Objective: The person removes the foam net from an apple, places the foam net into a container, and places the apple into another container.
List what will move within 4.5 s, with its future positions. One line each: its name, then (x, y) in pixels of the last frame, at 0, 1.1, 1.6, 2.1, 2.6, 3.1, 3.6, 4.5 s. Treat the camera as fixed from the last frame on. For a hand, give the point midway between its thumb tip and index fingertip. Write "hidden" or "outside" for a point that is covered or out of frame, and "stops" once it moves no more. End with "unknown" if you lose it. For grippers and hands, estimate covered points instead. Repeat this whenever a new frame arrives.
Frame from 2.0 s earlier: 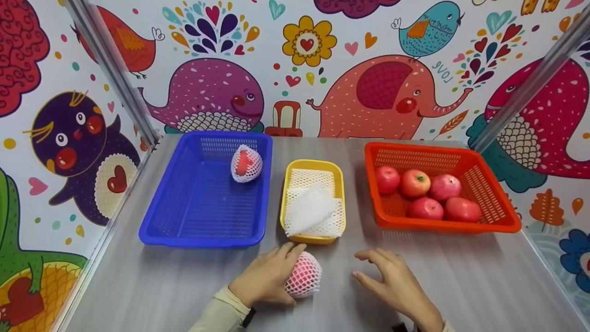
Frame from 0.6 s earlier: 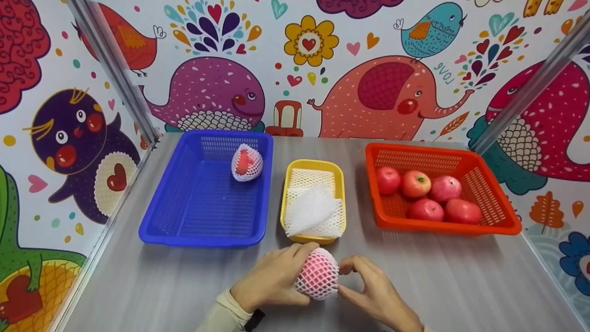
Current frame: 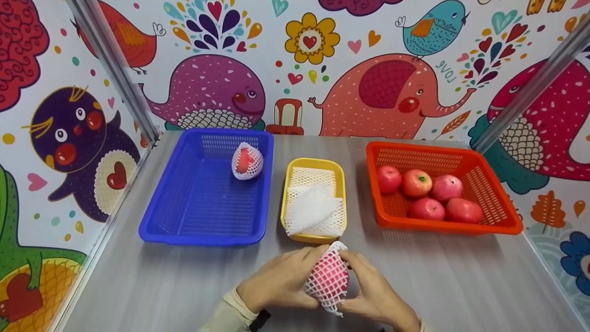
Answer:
red apple: (329, 277) (364, 260) (360, 264) (361, 267) (361, 268) (360, 267) (361, 267) (407, 200)
white foam net: (327, 278) (316, 240) (321, 167) (325, 176) (317, 162) (312, 156) stops
left hand: (324, 277) (297, 236) (306, 170) (307, 188) (297, 186) (285, 250) (272, 267) (274, 269)
right hand: (336, 282) (363, 265) (361, 269) (360, 270) (361, 272) (360, 271) (361, 270) (408, 202)

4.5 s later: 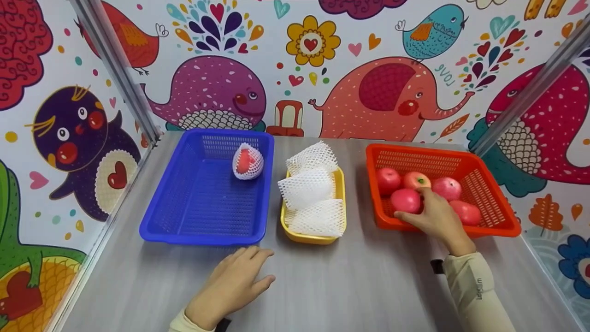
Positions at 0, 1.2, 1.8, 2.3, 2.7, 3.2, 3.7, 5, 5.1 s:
red apple: (246, 162) (246, 162) (246, 162) (246, 162) (254, 162) (250, 165) (249, 165) (270, 207) (274, 215)
white foam net: (248, 162) (248, 162) (248, 162) (248, 162) (257, 162) (252, 167) (250, 166) (272, 207) (276, 215)
left hand: (273, 269) (271, 269) (275, 267) (272, 234) (263, 167) (258, 150) (246, 164) (267, 208) (272, 218)
right hand: (407, 203) (402, 210) (379, 244) (372, 251) (373, 254) (377, 257) (376, 260) (367, 261) (366, 262)

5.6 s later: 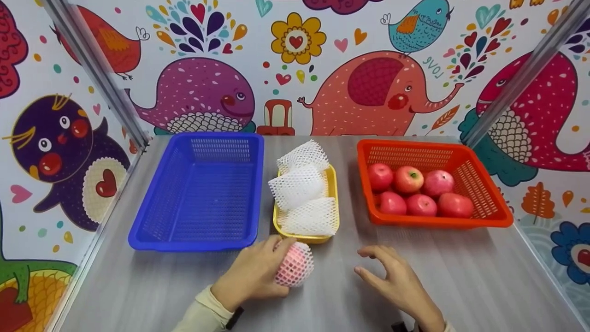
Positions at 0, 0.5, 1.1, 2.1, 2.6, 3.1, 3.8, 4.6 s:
red apple: (292, 264) (290, 273) (299, 273) (322, 280) (331, 277) (347, 272) (348, 271) (353, 274)
white foam net: (294, 264) (292, 273) (301, 273) (322, 282) (324, 278) (312, 266) (308, 165) (315, 187)
left hand: (290, 266) (291, 275) (297, 275) (322, 283) (305, 276) (279, 266) (279, 172) (299, 199)
right hand: (356, 266) (353, 269) (342, 273) (325, 286) (336, 284) (345, 276) (349, 276) (353, 278)

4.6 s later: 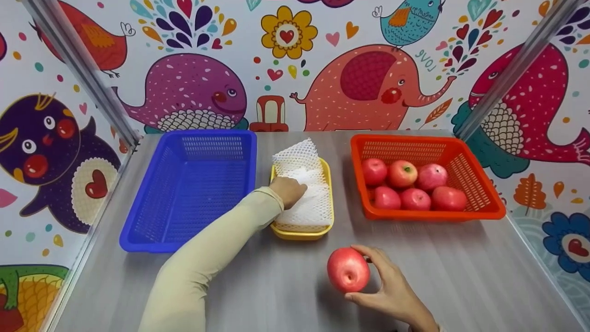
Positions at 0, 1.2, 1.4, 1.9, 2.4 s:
red apple: (348, 270) (346, 267) (349, 263) (398, 184) hidden
left hand: (293, 197) (260, 267) (259, 268) (259, 272) unknown
right hand: (348, 274) (346, 272) (350, 265) (395, 188) unknown

